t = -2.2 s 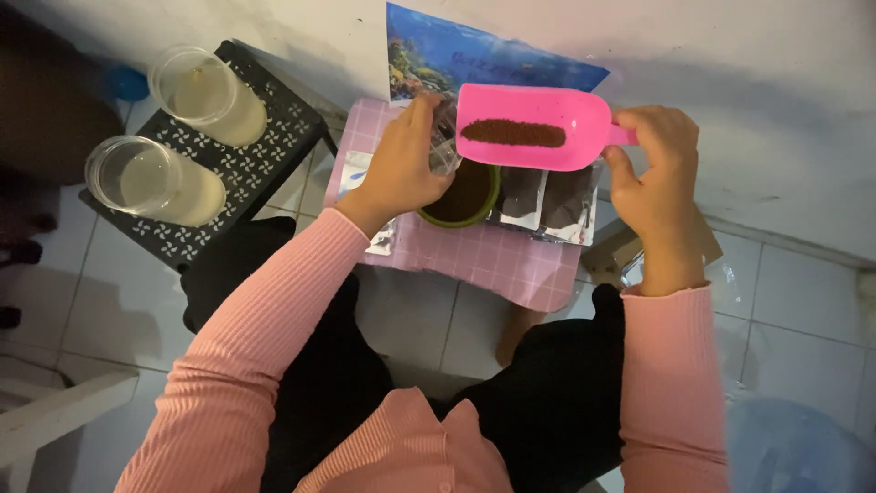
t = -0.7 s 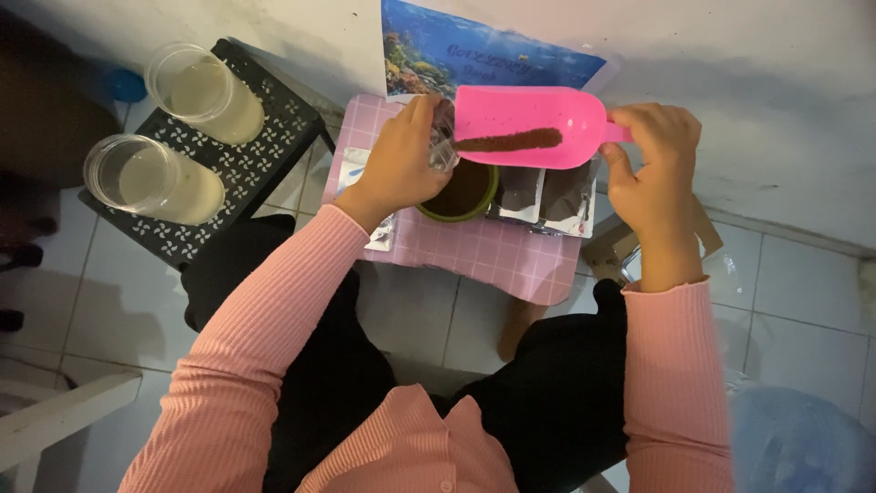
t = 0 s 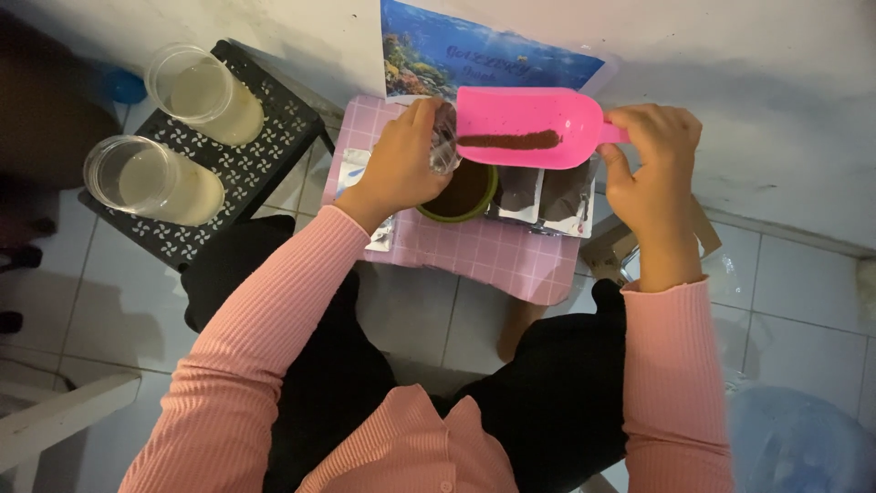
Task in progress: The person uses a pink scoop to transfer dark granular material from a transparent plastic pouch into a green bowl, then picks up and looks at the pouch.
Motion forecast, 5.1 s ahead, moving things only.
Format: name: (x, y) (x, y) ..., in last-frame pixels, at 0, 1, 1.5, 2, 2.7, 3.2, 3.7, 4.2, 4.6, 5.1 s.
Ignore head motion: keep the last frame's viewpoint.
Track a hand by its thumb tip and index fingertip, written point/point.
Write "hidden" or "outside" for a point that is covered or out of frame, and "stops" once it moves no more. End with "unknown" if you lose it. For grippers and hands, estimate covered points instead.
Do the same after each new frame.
pink plastic scoop: (537, 129) (531, 130) (527, 134) (529, 133) (559, 119) (508, 156) (513, 158) (498, 165) (489, 177) (499, 174)
transparent plastic pouch: (441, 138) (439, 139) (438, 141) (440, 142) (425, 124) (414, 126) (408, 127) (415, 130) stops
left hand: (446, 161)/(442, 103) (445, 164)/(443, 105) (447, 164)/(443, 104) (447, 166)/(444, 104) (437, 152)/(419, 92) (427, 151)/(405, 90) (421, 150)/(399, 92) (426, 156)/(402, 95) stops
right hand: (599, 138)/(597, 122) (595, 136)/(596, 122) (591, 138)/(593, 124) (587, 137)/(592, 125) (614, 148)/(612, 121) (539, 153)/(539, 157) (542, 153)/(544, 160) (536, 174)/(535, 173) (526, 195)/(524, 182) (532, 209)/(539, 195)

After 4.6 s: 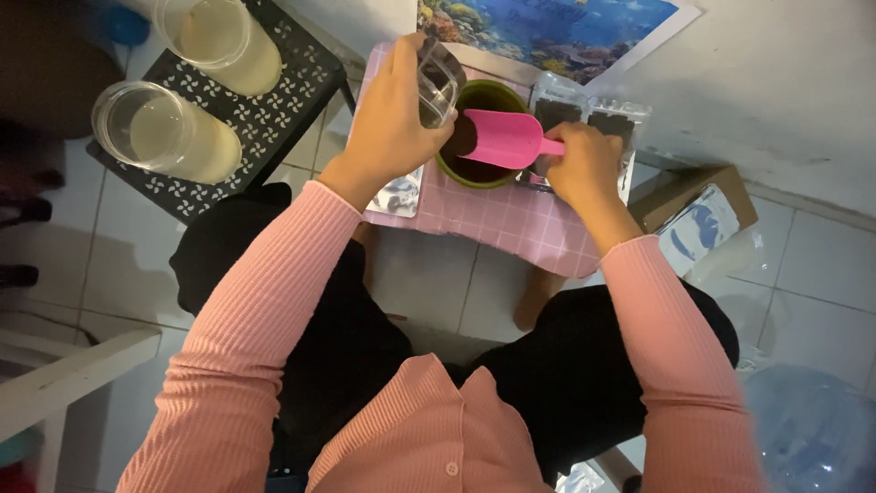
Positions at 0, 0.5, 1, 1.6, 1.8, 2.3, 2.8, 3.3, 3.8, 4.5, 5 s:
pink plastic scoop: (509, 140) (519, 137) (520, 136) (522, 142) (524, 140) (553, 92) (574, 79) (567, 90) stops
transparent plastic pouch: (437, 82) (436, 83) (438, 83) (443, 85) (443, 85) (438, 89) (454, 97) stops
left hand: (450, 113)/(425, 37) (448, 112)/(425, 38) (448, 117)/(428, 42) (453, 118)/(433, 44) (452, 119)/(433, 45) (449, 122)/(429, 49) (459, 129)/(448, 57) (468, 125)/(463, 52) (467, 129)/(464, 51) stops
right hand: (549, 161)/(548, 146) (553, 177)/(561, 162) (558, 174)/(565, 157) (565, 176)/(569, 156) (565, 176)/(571, 156) (596, 144)/(606, 116) (645, 98)/(654, 76) (643, 102)/(649, 84) (637, 106)/(642, 87) stops

